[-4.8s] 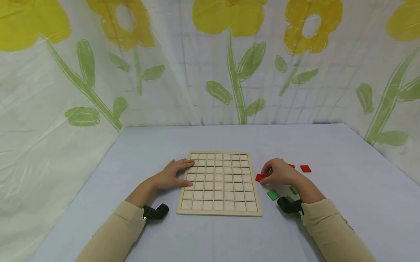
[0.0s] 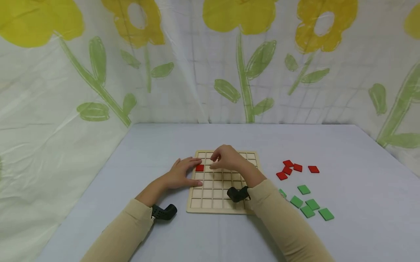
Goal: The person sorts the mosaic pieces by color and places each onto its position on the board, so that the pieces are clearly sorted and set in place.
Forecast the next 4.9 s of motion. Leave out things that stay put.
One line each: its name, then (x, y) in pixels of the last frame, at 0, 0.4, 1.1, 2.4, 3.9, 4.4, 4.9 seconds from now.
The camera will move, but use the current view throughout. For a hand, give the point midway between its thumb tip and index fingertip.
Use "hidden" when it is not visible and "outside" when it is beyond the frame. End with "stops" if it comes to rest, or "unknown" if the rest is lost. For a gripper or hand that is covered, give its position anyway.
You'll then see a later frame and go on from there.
red square tile: (282, 175) (282, 175) (282, 175) (282, 175) (281, 175) (280, 171) (276, 169)
right hand: (208, 164) (216, 165) (240, 164) (274, 170) (281, 177) (278, 173) (275, 171)

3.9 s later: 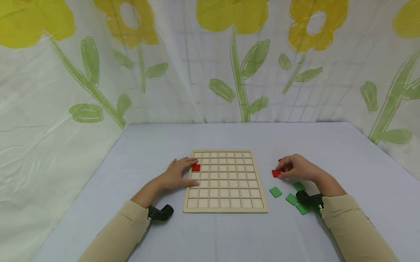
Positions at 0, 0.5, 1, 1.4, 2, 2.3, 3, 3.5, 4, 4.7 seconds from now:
red square tile: (276, 173) (275, 169) (271, 167) (264, 165) (257, 164) (247, 163) (231, 164) (216, 164) (206, 164) (205, 164)
right hand: (276, 175) (274, 171) (270, 169) (263, 168) (255, 166) (246, 165) (230, 165) (214, 166) (204, 166) (203, 166)

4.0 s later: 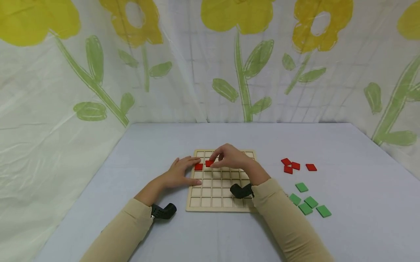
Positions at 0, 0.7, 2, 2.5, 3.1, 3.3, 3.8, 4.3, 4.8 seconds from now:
right hand: (207, 165) (206, 165) (205, 166) (206, 167) (212, 163) (217, 162) (232, 161) (251, 156) (267, 159)

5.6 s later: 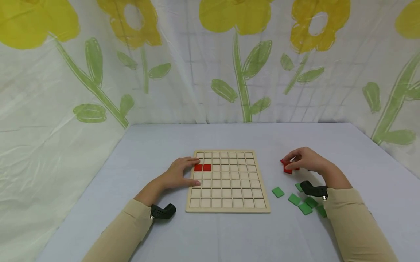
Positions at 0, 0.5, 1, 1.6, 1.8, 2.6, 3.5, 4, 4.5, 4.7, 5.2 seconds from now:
red square tile: (287, 170) (288, 169) (288, 169) (287, 170) (287, 169) (278, 164) (262, 161) (252, 161) (241, 159) (235, 157) (223, 159)
right hand: (282, 165) (286, 171) (286, 171) (286, 171) (285, 171) (276, 166) (260, 162) (250, 163) (239, 160) (233, 159) (220, 160)

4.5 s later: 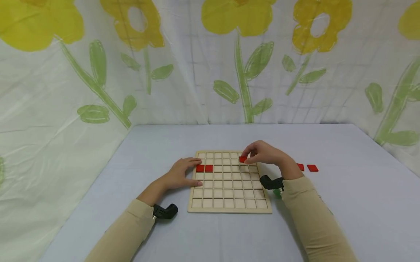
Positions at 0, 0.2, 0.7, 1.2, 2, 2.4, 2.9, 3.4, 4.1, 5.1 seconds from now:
red square tile: (243, 159) (237, 158) (225, 159) (217, 162) (218, 166) stops
right hand: (241, 161) (235, 160) (222, 160) (215, 163) (215, 167) (215, 167) (218, 166) (230, 162) (240, 160) (268, 159)

